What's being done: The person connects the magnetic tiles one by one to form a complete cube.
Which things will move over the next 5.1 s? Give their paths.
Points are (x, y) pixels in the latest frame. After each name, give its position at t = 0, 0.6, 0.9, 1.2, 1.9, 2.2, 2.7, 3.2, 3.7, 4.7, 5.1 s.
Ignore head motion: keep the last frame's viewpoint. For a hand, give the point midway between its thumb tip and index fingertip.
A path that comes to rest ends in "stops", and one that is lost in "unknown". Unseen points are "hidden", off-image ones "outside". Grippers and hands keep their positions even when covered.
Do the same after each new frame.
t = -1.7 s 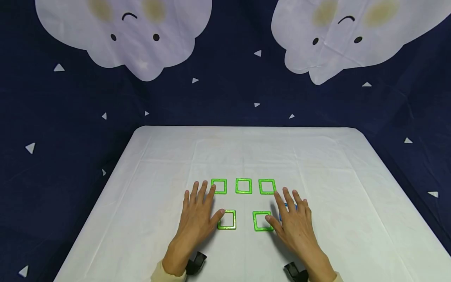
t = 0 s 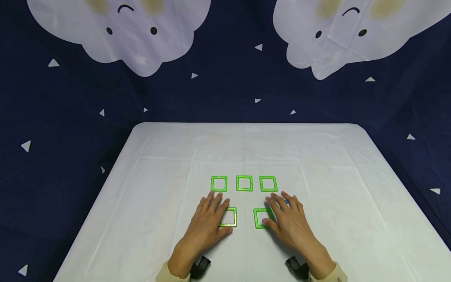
green square magnetic tile: (228, 217) (228, 217) (228, 217) (228, 217) (228, 217) (228, 217) (228, 217) (228, 217) (228, 217) (238, 219) (243, 221)
green square magnetic tile: (264, 219) (264, 219) (264, 219) (264, 219) (264, 218) (264, 218) (265, 219) (266, 220) (266, 214) (265, 210) (263, 207)

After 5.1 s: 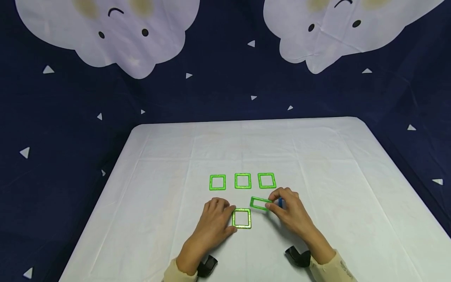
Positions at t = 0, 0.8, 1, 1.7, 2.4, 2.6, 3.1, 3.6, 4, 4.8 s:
green square magnetic tile: (260, 204) (251, 203) (250, 204) (247, 206) stops
left hand: (237, 219) (241, 221) (240, 220) (237, 220) (237, 209) (238, 206) stops
right hand: (269, 204) (259, 203) (258, 203) (254, 206) stops

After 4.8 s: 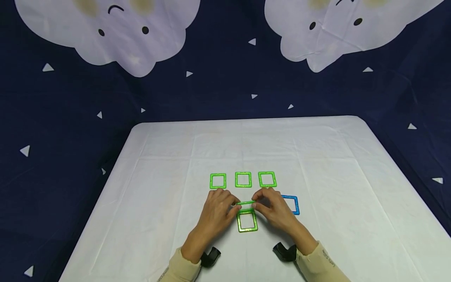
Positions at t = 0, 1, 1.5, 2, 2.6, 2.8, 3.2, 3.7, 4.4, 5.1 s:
green square magnetic tile: (245, 207) (238, 209) (237, 210) stops
left hand: (241, 206) (234, 212) (233, 214) stops
right hand: (253, 204) (265, 189) (272, 173) (271, 173) (272, 175) (273, 175) (274, 174) (274, 173) (273, 170) (271, 181)

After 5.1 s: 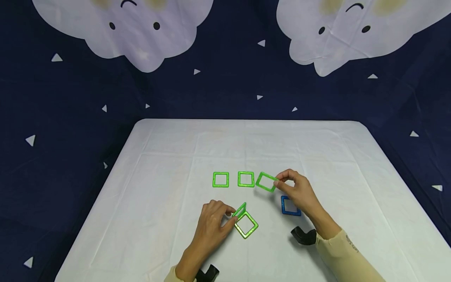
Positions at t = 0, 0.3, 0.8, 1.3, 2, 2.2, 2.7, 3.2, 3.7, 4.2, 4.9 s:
green square magnetic tile: (267, 182) (264, 191) (261, 199) (260, 207) (256, 213) stops
right hand: (276, 181) (273, 191) (270, 202) (268, 210) (264, 217) (262, 218) (261, 219) (260, 219) (260, 219) (260, 218) (260, 211)

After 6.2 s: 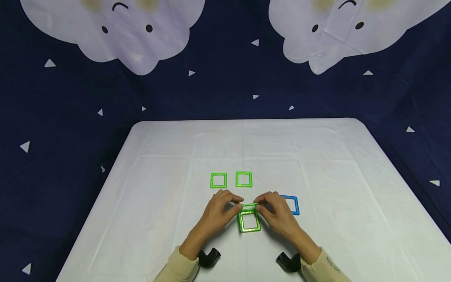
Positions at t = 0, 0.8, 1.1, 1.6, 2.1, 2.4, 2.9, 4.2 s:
left hand: (243, 205) (242, 207) (242, 207) (240, 208) (238, 210) stops
right hand: (256, 206) (255, 201) (260, 194) (260, 178) (254, 172) (251, 174) (248, 175) (252, 175)

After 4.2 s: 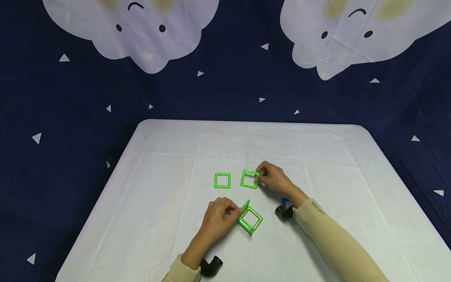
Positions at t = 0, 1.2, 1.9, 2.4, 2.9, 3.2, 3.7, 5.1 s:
green square magnetic tile: (249, 179) (255, 176) (262, 183) (263, 191) (262, 200) (261, 204) (259, 209) (259, 208)
right hand: (257, 176) (263, 175) (271, 187) (271, 197) (270, 206) (269, 209) (267, 214) (266, 213)

